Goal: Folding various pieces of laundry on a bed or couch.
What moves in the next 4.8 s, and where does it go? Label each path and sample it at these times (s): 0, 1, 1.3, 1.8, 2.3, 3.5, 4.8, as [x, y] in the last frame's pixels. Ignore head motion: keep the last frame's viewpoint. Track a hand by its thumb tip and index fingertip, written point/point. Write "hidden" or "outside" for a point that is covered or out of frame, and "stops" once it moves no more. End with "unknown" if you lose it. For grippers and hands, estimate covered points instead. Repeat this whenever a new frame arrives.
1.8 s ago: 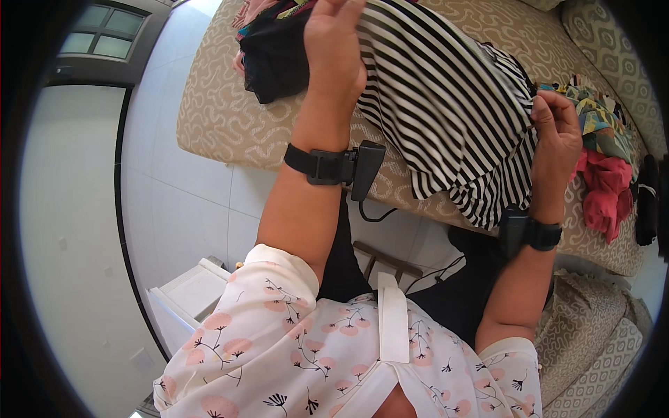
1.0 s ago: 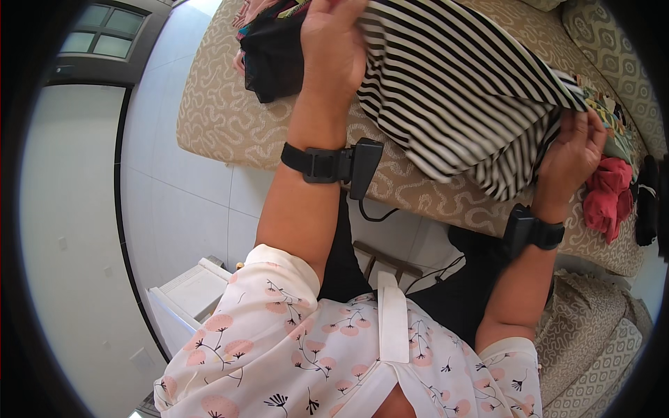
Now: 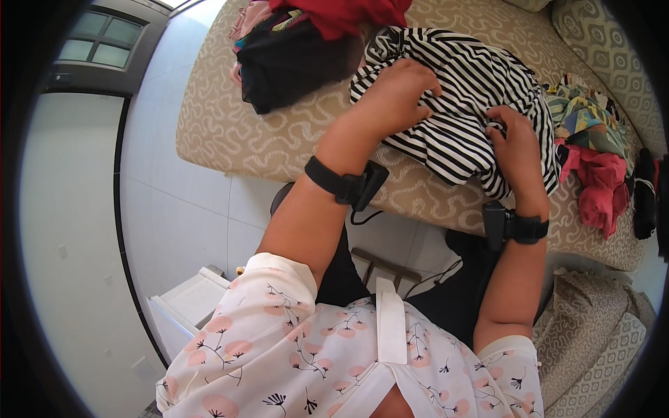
black-and-white striped garment: [462, 104] [458, 84] [465, 80] [434, 85] [408, 80] [451, 116] [506, 122]
left hand: [425, 113]/[436, 94] [344, 23]/[348, 22] [434, 98]/[447, 71] [328, 25]/[355, 6] [271, 27]/[287, 2] [424, 86]/[428, 68] [472, 143]/[478, 98]
right hand: [493, 129]/[494, 114] [491, 130]/[494, 117] [522, 108]/[524, 99] [508, 125]/[492, 126] [487, 131]/[488, 120] [483, 117]/[486, 106] [572, 122]/[573, 97]

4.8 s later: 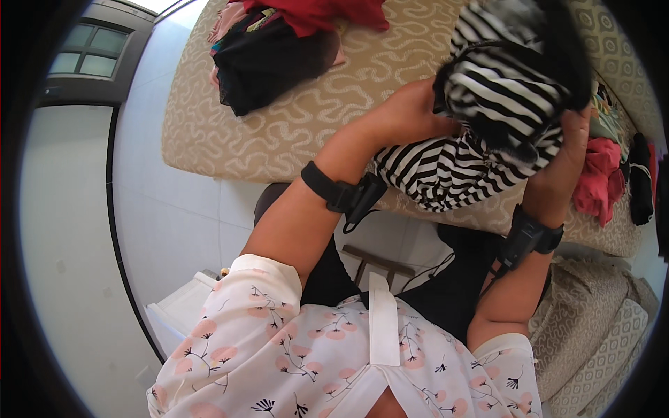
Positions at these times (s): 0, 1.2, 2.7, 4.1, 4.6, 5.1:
black-and-white striped garment: [491, 110] [419, 84] [438, 102] [425, 103] [437, 84] [411, 75]
left hand: [457, 133]/[461, 86] [326, 11]/outside [402, 78]/[407, 60] [396, 66]/[398, 37] [372, 26]/[390, 5] [311, 20]/[350, 7]
right hand: [563, 106]/[562, 80] [496, 91]/[496, 85] [553, 95]/[545, 84] [502, 93]/[503, 91] [557, 87]/[561, 72] [449, 103]/[445, 87]

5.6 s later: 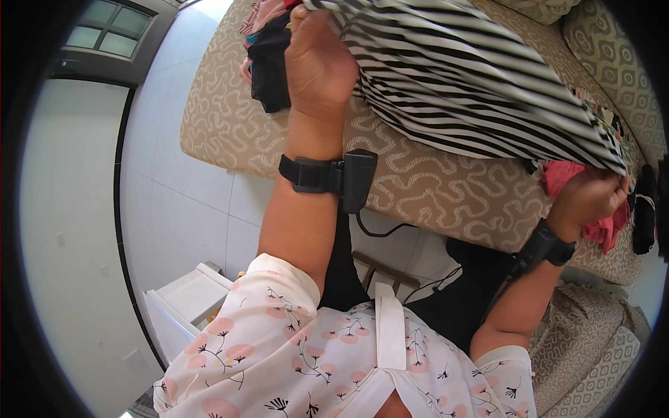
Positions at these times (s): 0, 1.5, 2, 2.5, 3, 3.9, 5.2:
black-and-white striped garment: [465, 84] [476, 110] [469, 144] [471, 154] [456, 106] [469, 106] [469, 140]
left hand: [311, 15]/outside [452, 96]/[449, 81] [422, 36]/[422, 41] [440, 113]/[433, 92] [365, 21]/[377, 14] [358, 11]/[349, 11] [449, 100]/[451, 64]
right hand: [616, 168]/[620, 164] [517, 129]/[517, 123] [565, 189]/[538, 164] [510, 144]/[514, 132] [546, 116]/[549, 101] [604, 150]/[604, 150] [424, 212]/[417, 212]

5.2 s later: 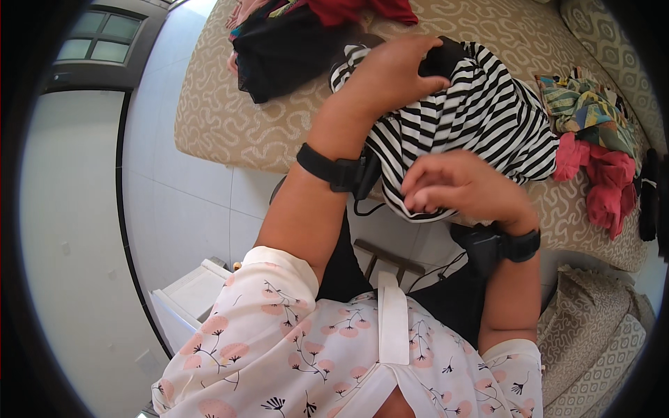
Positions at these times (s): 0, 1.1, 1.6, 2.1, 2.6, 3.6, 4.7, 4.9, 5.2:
black-and-white striped garment: [465, 120] [453, 102] [457, 106] [454, 104] [471, 92] [439, 84] [447, 79] [442, 78] [423, 72]
left hand: [443, 79]/[442, 42] outside [436, 86]/[444, 49] [420, 79]/[420, 24] [419, 33]/[415, 26] [363, 3]/outside outside [387, 2]/outside outside
right hand: [420, 198]/[413, 198] [576, 100]/[573, 96] [498, 114]/[501, 90] [537, 95]/[535, 92] [589, 113]/[588, 105] [474, 125]/[475, 105] [542, 92]/[547, 79] [508, 94]/[513, 76] [501, 97]/[499, 87]

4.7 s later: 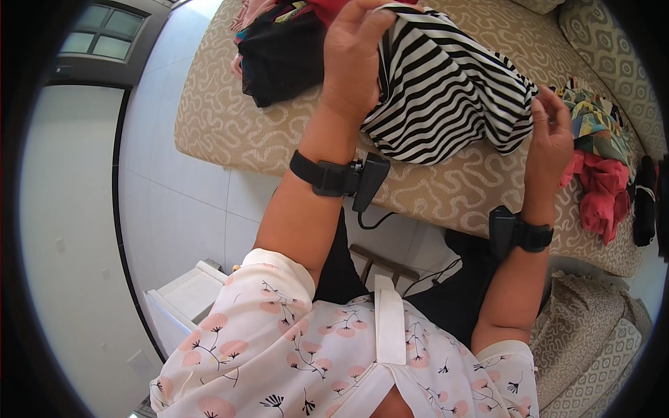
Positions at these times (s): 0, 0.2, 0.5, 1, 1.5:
black-and-white striped garment: [444, 89] [439, 88] [422, 82] [456, 103] [454, 93]
left hand: [393, 10]/[402, 3] [390, 13]/[397, 8] outside [456, 90]/[453, 74] [415, 83]/[429, 50]
right hand: [536, 101]/[541, 89] [503, 103]/[508, 86] [496, 106]/[494, 96] [592, 126]/[591, 115] [484, 136]/[490, 119]

